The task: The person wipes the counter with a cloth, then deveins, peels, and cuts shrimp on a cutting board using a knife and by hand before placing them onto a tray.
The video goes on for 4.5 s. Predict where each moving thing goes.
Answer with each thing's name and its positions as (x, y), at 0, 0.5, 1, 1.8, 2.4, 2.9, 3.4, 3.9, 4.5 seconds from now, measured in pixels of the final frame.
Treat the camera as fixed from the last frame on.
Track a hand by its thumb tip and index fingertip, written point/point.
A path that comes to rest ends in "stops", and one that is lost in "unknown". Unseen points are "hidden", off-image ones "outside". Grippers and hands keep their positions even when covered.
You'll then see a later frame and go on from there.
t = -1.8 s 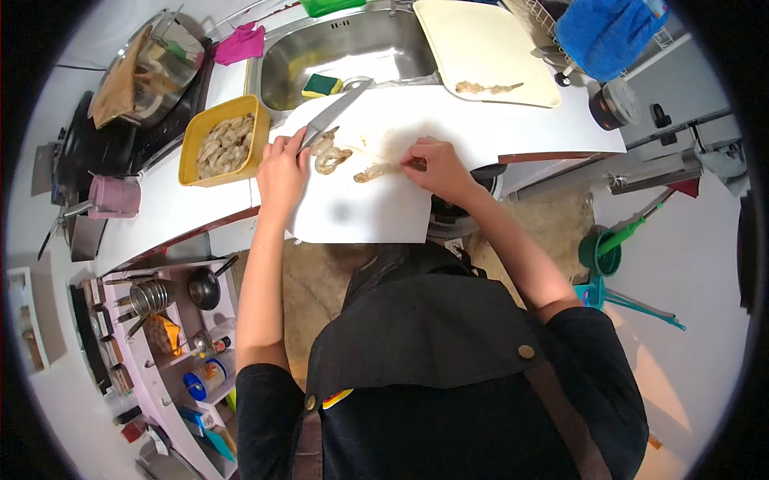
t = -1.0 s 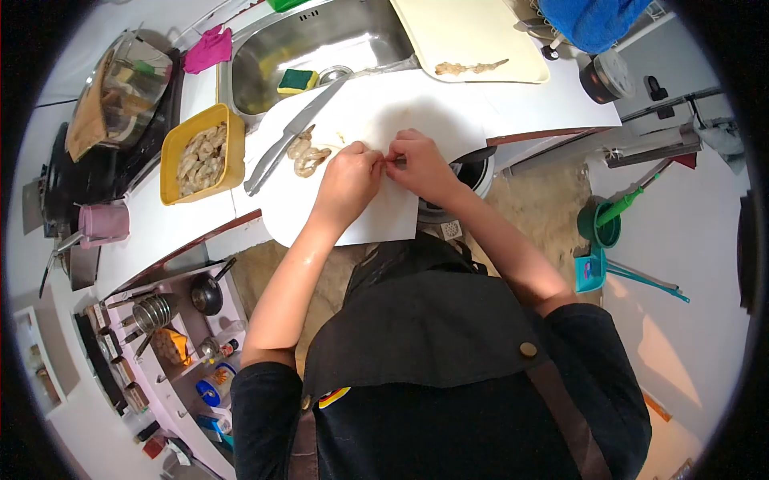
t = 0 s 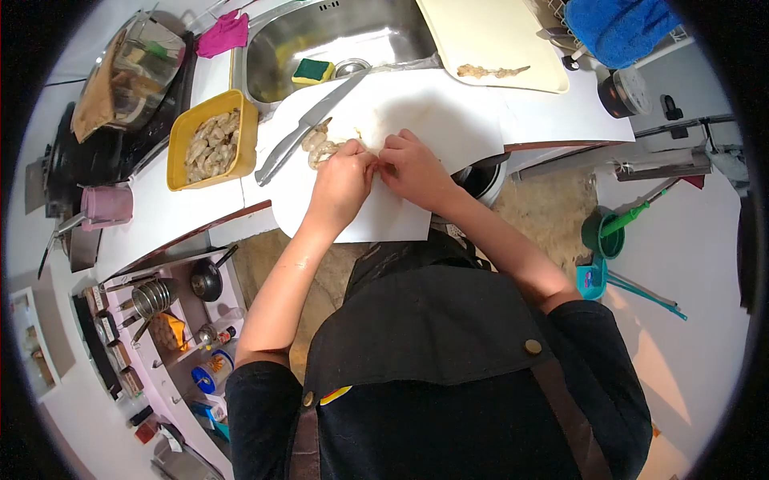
raw peeled shrimp: (376, 164) (362, 165) (355, 161) (343, 161) (373, 166) (370, 166) (384, 167) (394, 164) (362, 162)
left hand: (370, 168)/(376, 163) (353, 170)/(357, 165) (350, 170)/(347, 165) (333, 170)/(334, 165) (353, 165)/(357, 160) (364, 165)/(362, 165) (376, 168)/(376, 170) (383, 165)/(385, 164) (329, 141)/(336, 132)
right hand: (385, 170)/(385, 166) (368, 167)/(368, 165) (363, 169)/(365, 168) (350, 168)/(352, 168) (380, 175)/(380, 167) (375, 173)/(378, 170) (390, 172)/(391, 168) (409, 173)/(408, 166) (396, 163)/(392, 155)

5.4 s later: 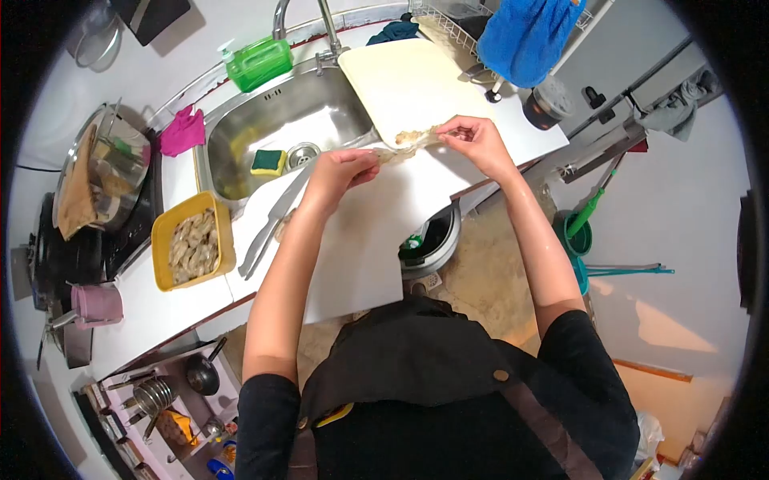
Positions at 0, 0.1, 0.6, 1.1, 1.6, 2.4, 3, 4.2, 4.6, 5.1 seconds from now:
steel kitchen knife: (274, 216) (274, 216) (274, 216) (274, 216) (274, 216) (270, 231) (293, 249) (313, 262) (317, 245) (320, 249)
raw peeled shrimp: (406, 149) (421, 132) (423, 127) (410, 126) (420, 122) stops
raw peeled shrimp: (294, 241) (294, 241) (294, 241) (294, 241) (294, 241) (305, 250) (310, 241) (333, 233) stops
left hand: (371, 155)/(375, 157) (389, 133)/(390, 136) (401, 127)/(398, 127) (403, 125)/(401, 125) (326, 162)/(328, 150) (263, 277)/(252, 249) (287, 287)/(284, 262) (303, 292)/(304, 266) (304, 270)/(309, 244) (305, 269)/(312, 245)
right hand: (439, 139)/(435, 134) (449, 121)/(445, 118) (451, 116)/(447, 115) (414, 123)/(414, 121) (384, 143)/(378, 137) (328, 252)/(330, 245) (324, 245)/(318, 242) (347, 231)/(345, 229) stops

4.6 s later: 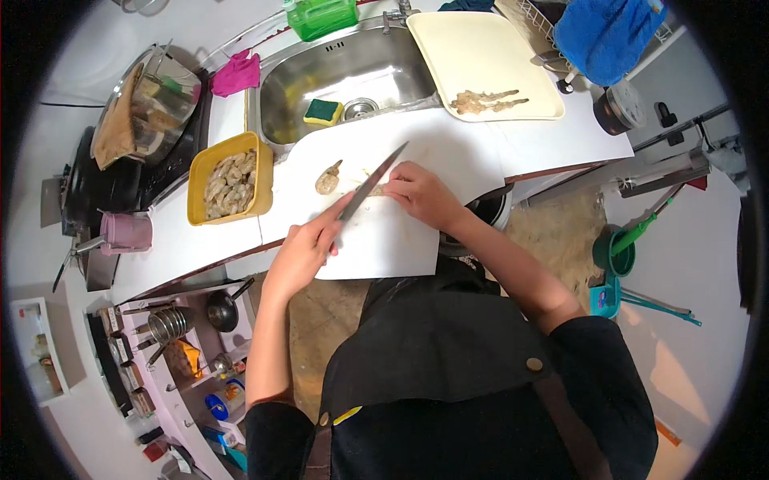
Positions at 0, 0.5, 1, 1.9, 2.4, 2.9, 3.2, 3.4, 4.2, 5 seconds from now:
steel kitchen knife: (357, 200) (359, 205) (341, 196) (350, 216) (312, 155) (308, 168) stops
raw peeled shrimp: (377, 191) (377, 192) (378, 190) (377, 190) (383, 192) (396, 200) (399, 203) (407, 198) (394, 198) (378, 202)
left hand: (338, 224)/(348, 198) (340, 223)/(351, 200) (320, 223)/(333, 198) (331, 234)/(344, 212) (308, 183)/(306, 159) (376, 210)/(383, 194) (391, 211)/(395, 200) (402, 204)/(402, 201) (383, 201)/(384, 191) (370, 207)/(376, 199)
right hand: (391, 195)/(389, 192) (392, 193)/(394, 191) (390, 194)/(394, 190) (392, 194)/(395, 191) (406, 195)/(411, 190) (415, 200)/(416, 196) (416, 203)/(417, 197) (415, 204)/(418, 198) (407, 202)/(409, 197) (385, 207)/(387, 204)

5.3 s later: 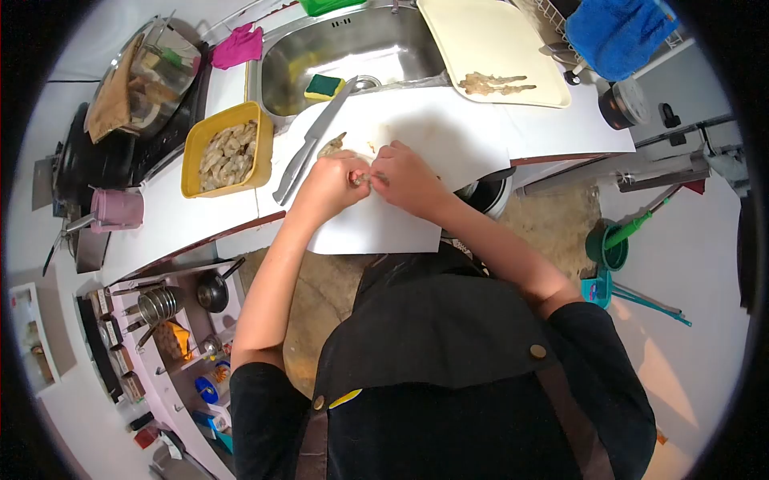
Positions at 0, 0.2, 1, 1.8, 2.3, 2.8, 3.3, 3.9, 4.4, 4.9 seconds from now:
raw peeled shrimp: (370, 178) (365, 176) (358, 174) (348, 175) (342, 177) (360, 173) (370, 175) (385, 175) (386, 171) (363, 175)
left hand: (362, 184)/(364, 174) (364, 183)/(363, 172) (352, 180)/(359, 170) (339, 180)/(341, 171) (335, 177)/(334, 177) (341, 174)/(346, 168) (363, 173)/(366, 172) (376, 173)/(380, 167) (371, 170)/(375, 164) (357, 181)/(356, 173)
right hand: (377, 179)/(378, 176) (372, 182)/(368, 176) (363, 179)/(354, 173) (353, 177)/(353, 178) (349, 173)/(350, 173) (371, 178)/(372, 172) (376, 179)/(376, 174) (390, 177)/(391, 173) (390, 174)/(393, 170) (365, 180)/(365, 177)

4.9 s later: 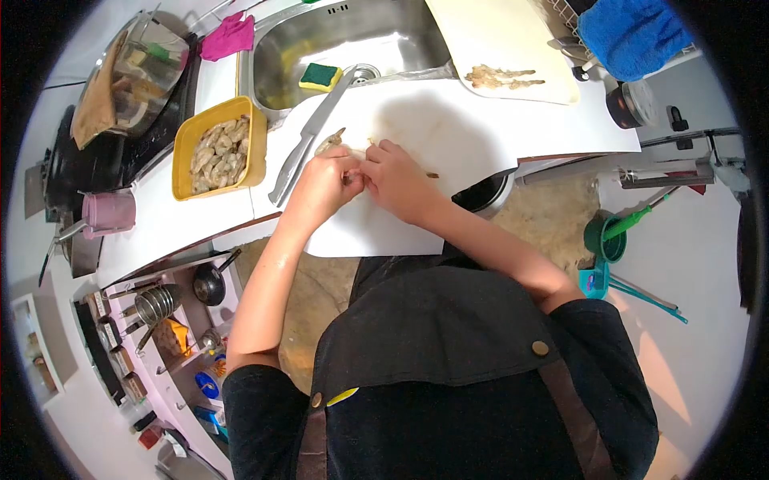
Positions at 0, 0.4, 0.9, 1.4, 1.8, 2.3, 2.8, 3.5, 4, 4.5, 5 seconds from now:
steel kitchen knife: (308, 134) (308, 134) (308, 134) (308, 134) (308, 134) (308, 134) (308, 134) (308, 134) (308, 134) (304, 148) (293, 169)
raw peeled shrimp: (364, 175) (357, 177) (378, 173) (404, 173) (396, 174) (394, 178) (387, 124) (502, 64) (491, 62) stops
raw peeled shrimp: (329, 145) (329, 145) (329, 145) (329, 145) (329, 145) (329, 145) (329, 145) (329, 145) (326, 151) (323, 158) (346, 166)
left hand: (358, 181)/(356, 173) (350, 182)/(352, 173) (355, 179)/(360, 172) (395, 176)/(397, 173) (374, 170)/(378, 167) (369, 182)/(371, 179) (362, 120)/(383, 118) (474, 56)/(476, 55) (342, 128)/(345, 109) (301, 176)/(290, 141) (284, 207)/(288, 165)
right hand: (366, 180)/(366, 177) (365, 177)/(366, 176) (395, 174)/(396, 169) (417, 178)/(415, 171) (420, 178)/(419, 170) (417, 175)/(419, 170) (414, 98)/(408, 88) (525, 69)/(524, 64) (493, 51)/(485, 41) (329, 164)/(326, 157) (359, 167)/(350, 157)

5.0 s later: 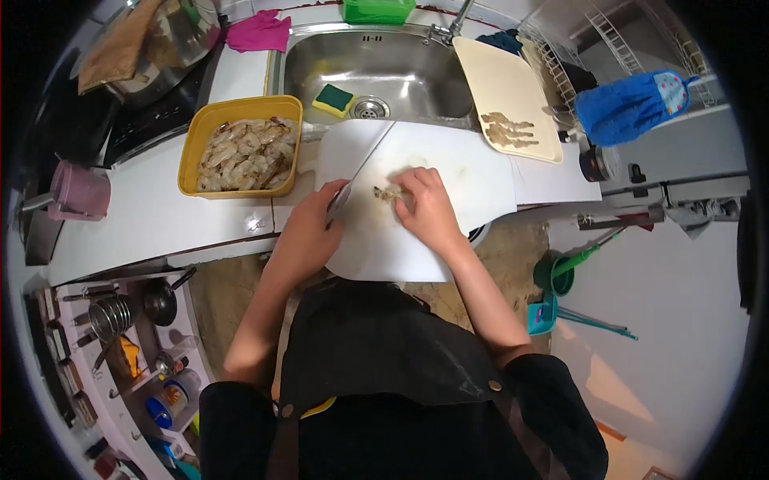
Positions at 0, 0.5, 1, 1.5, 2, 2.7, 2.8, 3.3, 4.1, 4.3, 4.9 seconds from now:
steel kitchen knife: (348, 186) (344, 230) (364, 251) (357, 250) (382, 253) (418, 217) (420, 216) (411, 225) (423, 213) (417, 215) (407, 202)
raw peeled shrimp: (392, 193) (396, 197) (414, 198) (421, 200) (425, 197) (428, 208) (428, 206) (425, 207) stops
left hand: (333, 223)/(343, 181) (332, 274)/(340, 233) (350, 293)/(355, 252) (352, 296)/(353, 253) (359, 294)/(368, 253) (396, 250)/(408, 215) (399, 243)/(411, 209) (386, 256)/(399, 221) (400, 235)/(414, 204) (386, 239)/(407, 208) (393, 241)/(396, 205)
right hand: (405, 196)/(399, 186) (407, 197)/(402, 184) (428, 204)/(424, 191) (438, 203)/(431, 192) (445, 198)/(439, 190) (439, 210)/(440, 202) stops

